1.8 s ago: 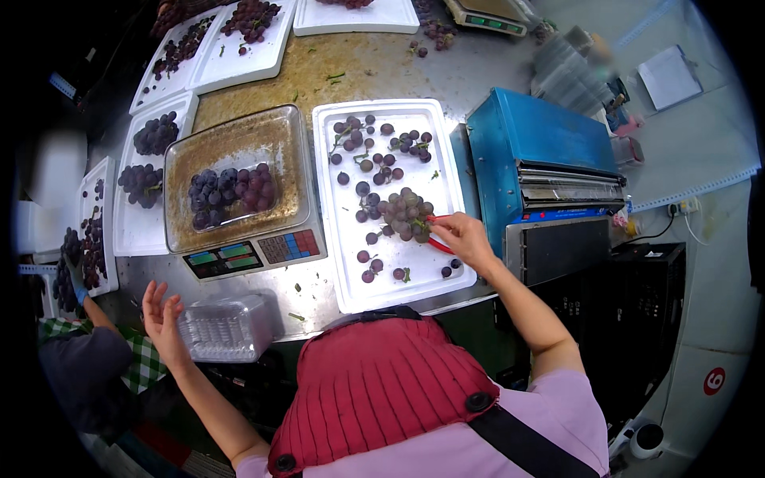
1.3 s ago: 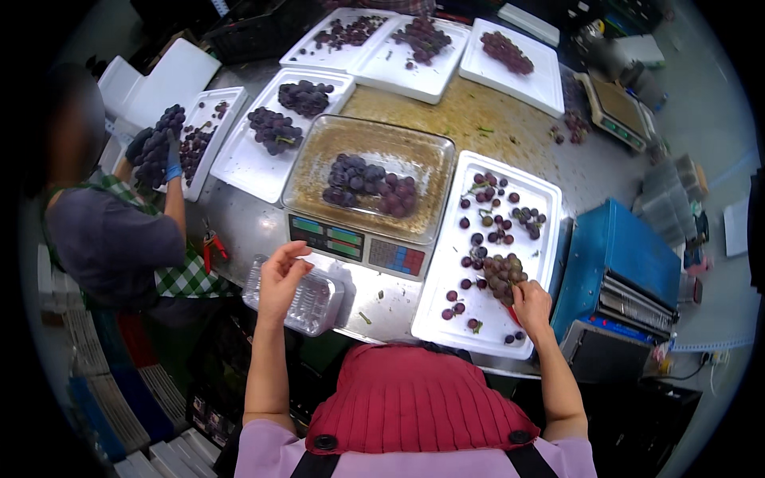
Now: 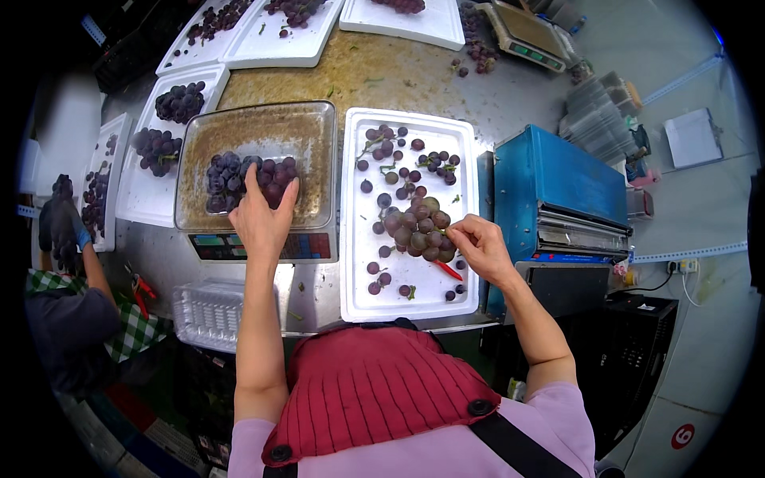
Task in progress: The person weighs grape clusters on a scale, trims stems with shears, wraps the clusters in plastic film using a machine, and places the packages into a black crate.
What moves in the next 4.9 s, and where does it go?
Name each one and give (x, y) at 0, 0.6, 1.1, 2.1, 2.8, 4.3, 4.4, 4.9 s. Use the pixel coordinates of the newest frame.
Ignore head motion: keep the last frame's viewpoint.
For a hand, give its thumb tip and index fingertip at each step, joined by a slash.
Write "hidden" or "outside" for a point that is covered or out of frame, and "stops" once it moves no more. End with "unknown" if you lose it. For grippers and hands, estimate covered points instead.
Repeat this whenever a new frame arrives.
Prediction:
clear plastic tray filled with grapes: (251, 183) (251, 181) (252, 182) (242, 184) (252, 184) (274, 91) stops
greenish-red grape bunch: (420, 228) (444, 155) (434, 138) stops
red-handled shears: (443, 265) (443, 265) (443, 265) (436, 251) stops
left hand: (295, 185)/(254, 167) (287, 189)/(254, 171) (285, 189)/(258, 172) (265, 242)/(257, 229) (210, 195)/(213, 192) (198, 109)/(201, 101) (161, 151)/(164, 142) (169, 302)/(167, 294)
right hand: (450, 233)/(451, 234) (470, 159)/(473, 164) (453, 131)/(454, 134) (455, 251)/(457, 234) (302, 165)/(305, 175) (344, 72)/(343, 75) (321, 87)/(319, 87) (258, 357)/(250, 346)

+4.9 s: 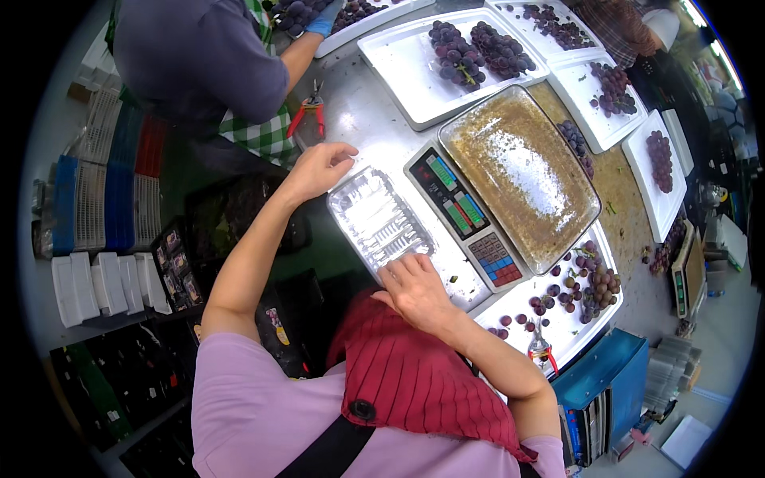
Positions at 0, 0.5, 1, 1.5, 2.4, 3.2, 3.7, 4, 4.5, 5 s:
empty clear plastic tray: (379, 222) (383, 221) (381, 221) (386, 220) (383, 222) (538, 182) (528, 179) stops
left hand: (351, 163)/(352, 154) (338, 197)/(341, 185) (356, 259)/(359, 253) (357, 256)/(364, 252) (362, 256)/(363, 253) (316, 318)/(310, 302) (305, 319)/(301, 308) (347, 162)/(346, 173) (440, 101)/(438, 108) (444, 112)/(445, 119)
right hand: (382, 292)/(389, 279) (378, 282)/(384, 281) (377, 279)/(383, 282) (380, 278)/(385, 281) (377, 274)/(380, 275) (536, 225)/(539, 222) (553, 333)/(562, 326) (554, 258)/(557, 251) (536, 93)/(536, 97) (529, 76)/(531, 84)

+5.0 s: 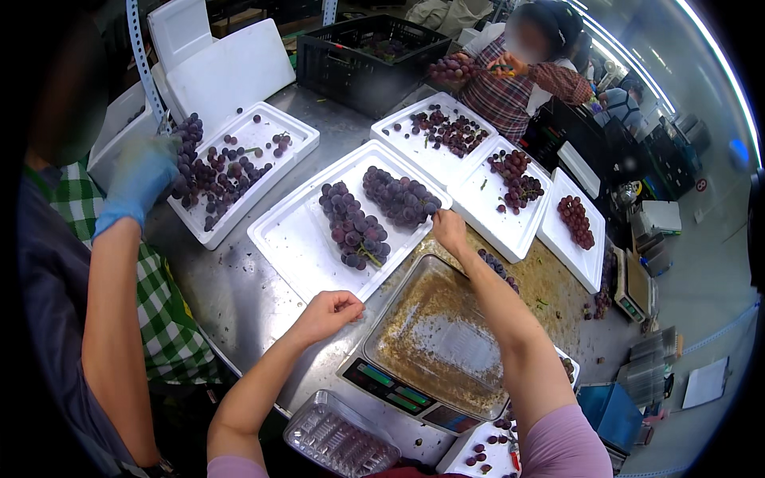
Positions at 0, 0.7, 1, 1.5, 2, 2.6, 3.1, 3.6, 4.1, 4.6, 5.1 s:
large dark purple grape bunch: (400, 197) (506, 214) (628, 402) (581, 467) (582, 476) (597, 465) (559, 449) (528, 447) (516, 441) (510, 440) (492, 441)
red-handled shears: (514, 452) (514, 452) (514, 452) (514, 452) (514, 452) (514, 452) (514, 452) (509, 440) (507, 439) (508, 447) outside
left hand: (360, 309)/(362, 313) (383, 316)/(385, 307) (549, 315)/(563, 299) (570, 421)/(574, 420) (540, 437)/(560, 432) (538, 461)/(558, 393) (524, 437)/(540, 413) (512, 421)/(523, 405) (491, 422)/(506, 421) (487, 437)/(498, 424) (472, 445)/(482, 433)
right hand: (433, 213)/(436, 220) (546, 166)/(551, 180) (668, 290)/(655, 302) (611, 390)/(605, 403) (609, 417)/(607, 416) (619, 405)/(615, 414) (612, 388)/(604, 402) (507, 457)/(525, 438) (509, 454)/(524, 434) (507, 466)/(520, 449) outside

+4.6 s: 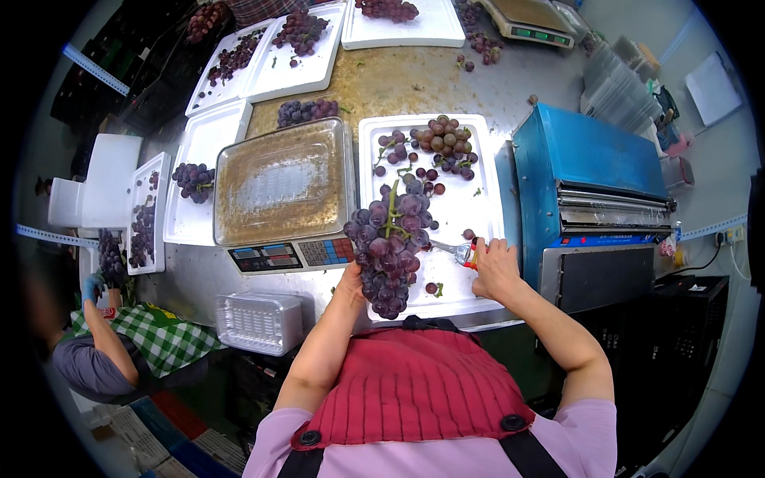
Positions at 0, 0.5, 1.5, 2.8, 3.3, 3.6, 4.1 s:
large dark purple grape bunch: (390, 245) (395, 257) (412, 253) (425, 248) (410, 261) (371, 267) (343, 270)
red-handled shears: (465, 253) (482, 305) (472, 266) (487, 258) (500, 277) (479, 299) (466, 293)
left hand: (360, 255)/(397, 233) (377, 271)/(401, 252) (391, 260)/(414, 246) (429, 231)/(436, 239) (396, 260)/(424, 236) (355, 248)/(384, 237) (328, 245)/(370, 247)
right hand: (482, 278)/(485, 249) (485, 328)/(486, 303) (483, 287)/(489, 277) (498, 279)/(499, 275) (510, 303)/(510, 296) (481, 320)/(485, 304) (462, 322)/(465, 302)

